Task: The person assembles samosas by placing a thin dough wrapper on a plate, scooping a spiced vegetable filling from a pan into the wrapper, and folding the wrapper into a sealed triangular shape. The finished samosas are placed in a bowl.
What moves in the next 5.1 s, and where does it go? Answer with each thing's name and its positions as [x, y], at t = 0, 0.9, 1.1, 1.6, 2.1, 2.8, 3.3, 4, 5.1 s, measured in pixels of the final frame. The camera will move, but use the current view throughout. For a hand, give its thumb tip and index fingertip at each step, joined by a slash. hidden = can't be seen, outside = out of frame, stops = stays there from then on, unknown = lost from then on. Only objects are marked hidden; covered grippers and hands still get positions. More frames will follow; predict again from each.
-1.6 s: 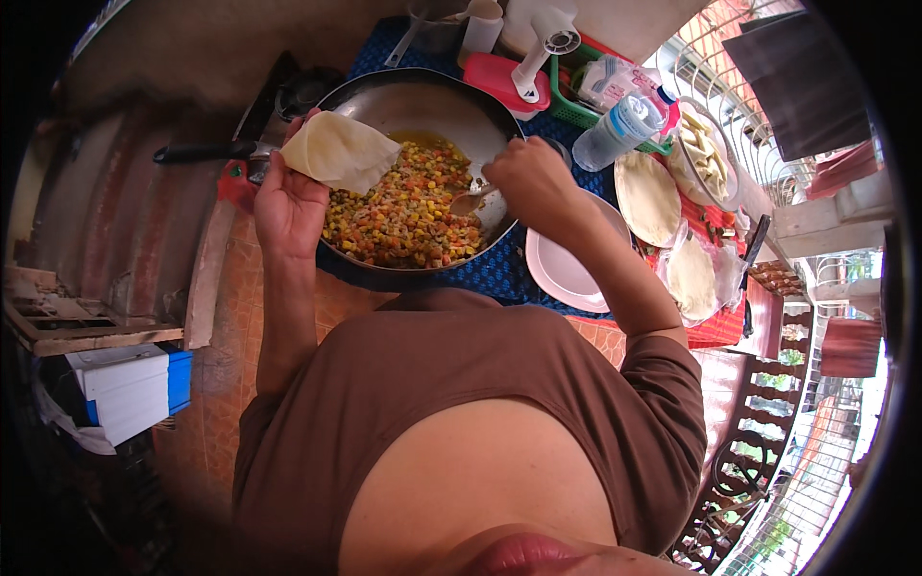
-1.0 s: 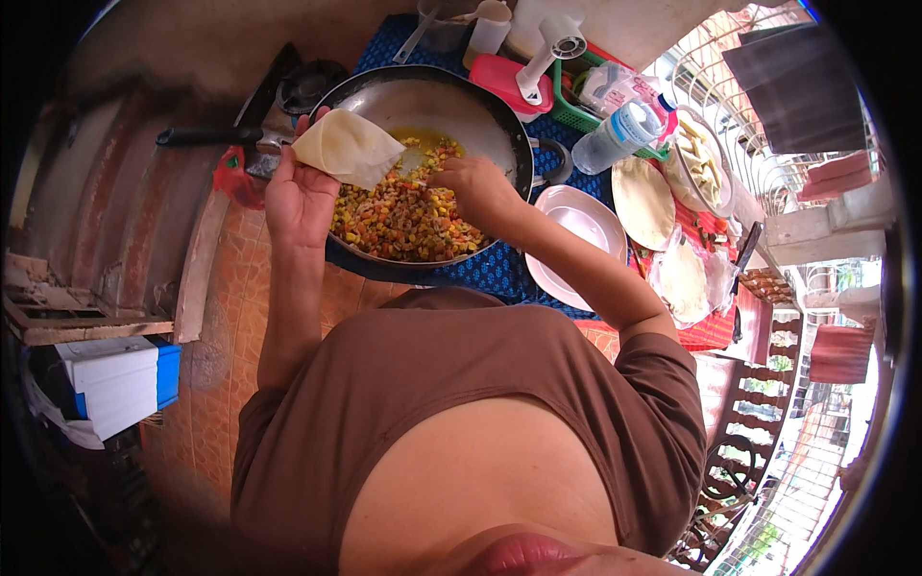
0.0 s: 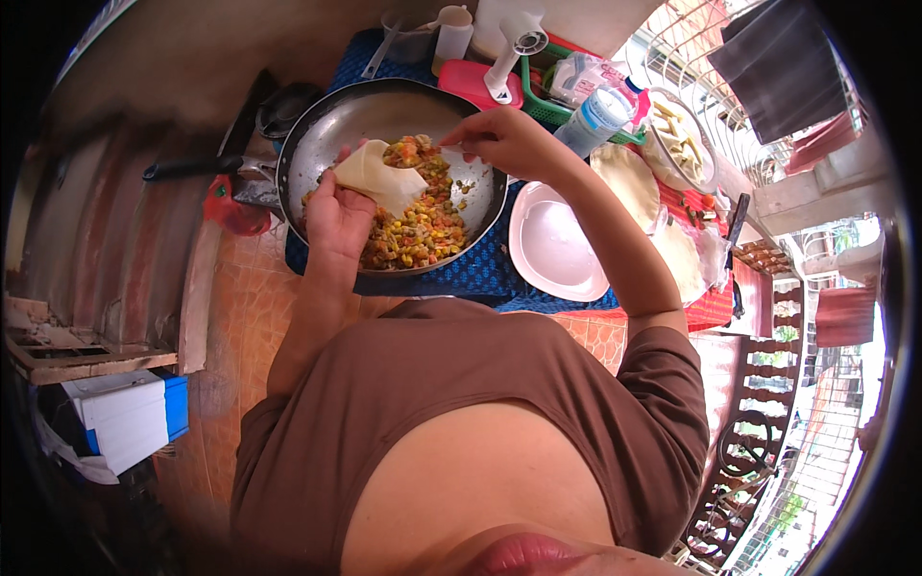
metal spoon: [429, 148] [416, 153] [425, 143] [434, 141] [433, 151] [463, 151] [456, 156] [447, 171] [444, 151]
samosa wrapper with vegetable filling: [379, 176] [413, 166] [418, 164] [417, 166] [421, 174] [420, 177] [428, 181] [428, 182] [365, 169]
left hand: [321, 171]/[347, 146] [360, 170]/[384, 153] [362, 167]/[387, 150] [360, 165]/[388, 145] [365, 165]/[396, 148] [364, 168]/[389, 155] [374, 168]/[400, 156] [376, 167]/[402, 155] [322, 160]/[333, 146]
right hand: [472, 149]/[444, 144] [457, 176]/[428, 151] [478, 161]/[445, 139] [505, 153]/[471, 135] [495, 163]/[462, 148] [538, 146]/[500, 138] [523, 147]/[488, 144] [507, 154]/[476, 156] [502, 149]/[472, 144]

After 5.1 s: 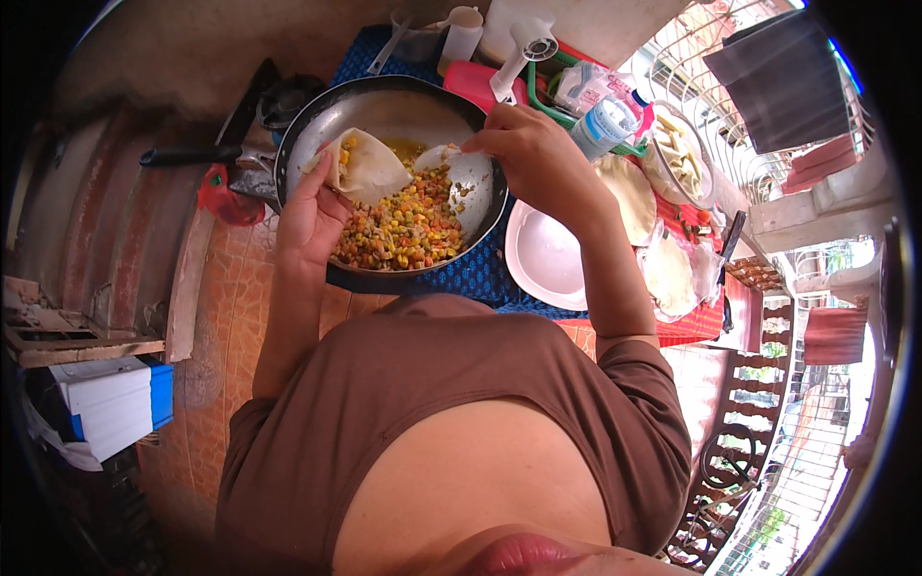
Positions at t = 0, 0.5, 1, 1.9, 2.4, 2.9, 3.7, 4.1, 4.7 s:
metal spoon: [447, 153] [468, 191] [443, 169] [448, 140] [431, 137] [439, 138] [449, 158] [434, 155] [443, 141]
samosa wrapper with vegetable filling: [364, 166] [350, 160] [377, 158] [402, 176] [420, 174] [421, 175] [424, 187] [421, 190] [410, 179]
left hand: [322, 154]/[333, 141] [298, 151]/[313, 135] [329, 147]/[344, 132] [356, 159]/[374, 152] [364, 159]/[392, 151] [366, 159]/[396, 150] [384, 164]/[402, 156] [394, 171]/[398, 156] [377, 160]/[385, 149]
right hand: [506, 154]/[475, 147] [524, 223]/[497, 202] [475, 178]/[463, 172] [499, 141]/[482, 132] [487, 153]/[455, 136] [506, 155]/[473, 136] [520, 161]/[484, 151] [480, 164]/[445, 155] [507, 151]/[475, 140]

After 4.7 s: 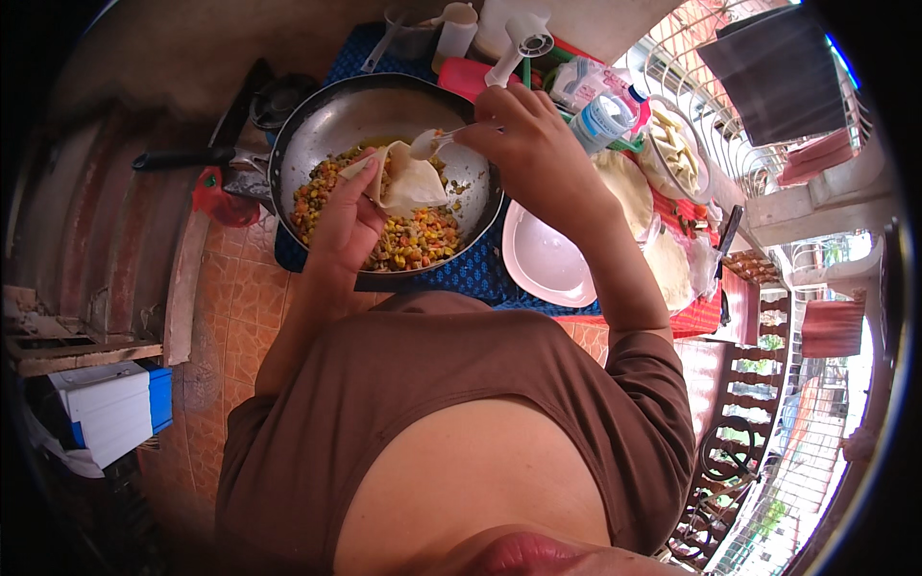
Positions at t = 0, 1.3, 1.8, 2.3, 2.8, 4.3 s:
metal spoon: [436, 140] [474, 216] stops
samosa wrapper with vegetable filling: [403, 179] [567, 265] [560, 252] [562, 251] [571, 245] [586, 241]
left hand: [370, 160]/[378, 149] [582, 250]/[563, 212] [564, 243]/[560, 242] [560, 243]/[558, 240] [562, 237]/[569, 222] [585, 238]/[579, 229]
right hand: [502, 149]/[469, 138] [586, 248]/[564, 242] [574, 239]/[560, 237] [583, 242]/[566, 232] [592, 235]/[579, 223] [595, 252]/[598, 212]

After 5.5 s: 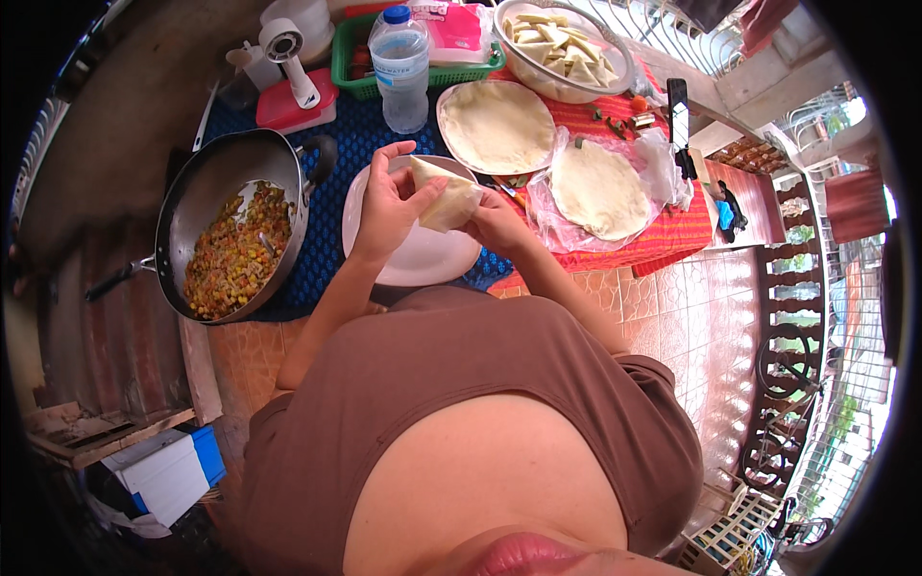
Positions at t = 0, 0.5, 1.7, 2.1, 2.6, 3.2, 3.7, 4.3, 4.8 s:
samosa wrapper with vegetable filling: [447, 196] [452, 189] [457, 183] [452, 175] [463, 179] [455, 197] [459, 176] [459, 168] [451, 188]
left hand: [440, 179]/[416, 148] [439, 197]/[439, 184] [441, 201]/[436, 193] [430, 190]/[425, 189] [451, 206]/[446, 201] [437, 169]/[441, 155] [469, 189]/[432, 139] [467, 202]/[477, 189] [450, 179]/[455, 185]
right hand: [452, 198]/[433, 183] [456, 198]/[440, 191] [449, 183]/[445, 175] [443, 185]/[436, 160] [452, 191]/[444, 160] [455, 213]/[435, 160] [467, 189]/[457, 136] [463, 187]/[454, 149] [456, 197]/[466, 172]

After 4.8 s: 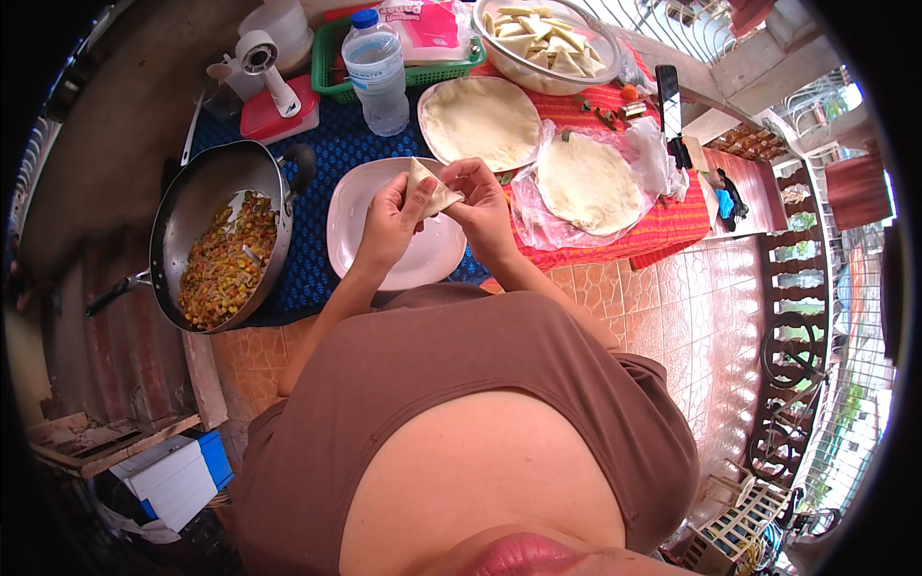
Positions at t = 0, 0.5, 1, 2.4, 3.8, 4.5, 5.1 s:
samosa wrapper with vegetable filling: [431, 190] [422, 193] [458, 200] [530, 176] [509, 31] hidden hidden
left hand: [429, 181]/[436, 187] [428, 181]/[434, 191] [458, 183]/[459, 190] [510, 179]/[515, 171] [476, 197]/[470, 167] [501, 158]/[498, 148] [505, 159]/[494, 143]
right hand: [435, 198]/[445, 173] [450, 214]/[452, 196] [477, 205]/[478, 173] [541, 192]/[539, 164] [528, 29]/[517, 21] [536, 137]/[530, 128] [520, 115]/[517, 113]

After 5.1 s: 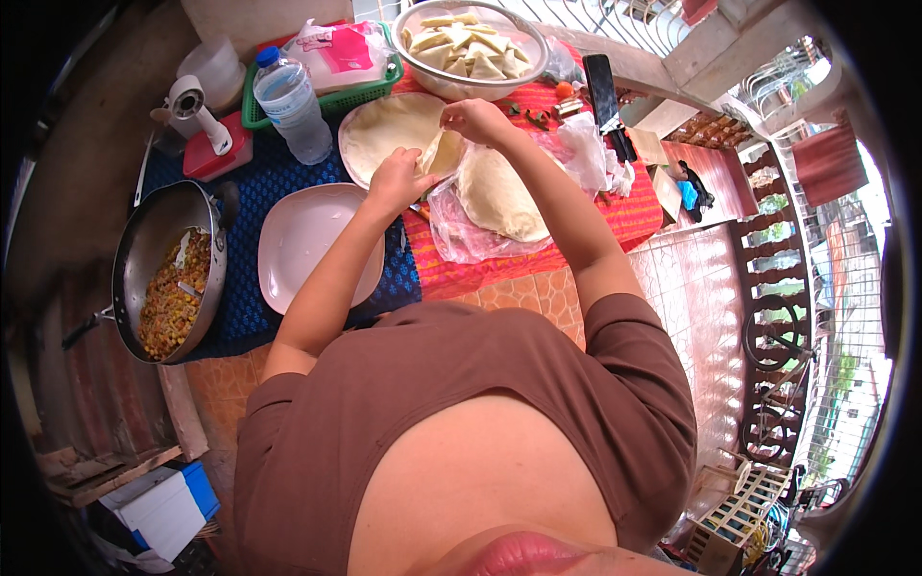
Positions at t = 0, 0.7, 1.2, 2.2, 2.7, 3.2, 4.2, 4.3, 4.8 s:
thin round dough wrapper: [399, 140] [403, 134] [404, 126] [329, 244] [310, 251] [311, 242] [302, 247] stops
left hand: [432, 174]/[421, 158] [420, 154]/[416, 158] [427, 137]/[413, 135] [314, 255]/[310, 233] [308, 296]/[308, 283] [305, 284]/[303, 271] [298, 256]/[292, 257] [298, 254]/[293, 256] [303, 251]/[296, 249]
right hand: [447, 127]/[445, 126] [456, 134]/[451, 132] [441, 118]/[438, 111] [379, 203]/[369, 183] [398, 230]/[387, 222] [397, 225]/[396, 217] [362, 256]/[376, 254] [367, 257]/[381, 255] [358, 265]/[339, 256]

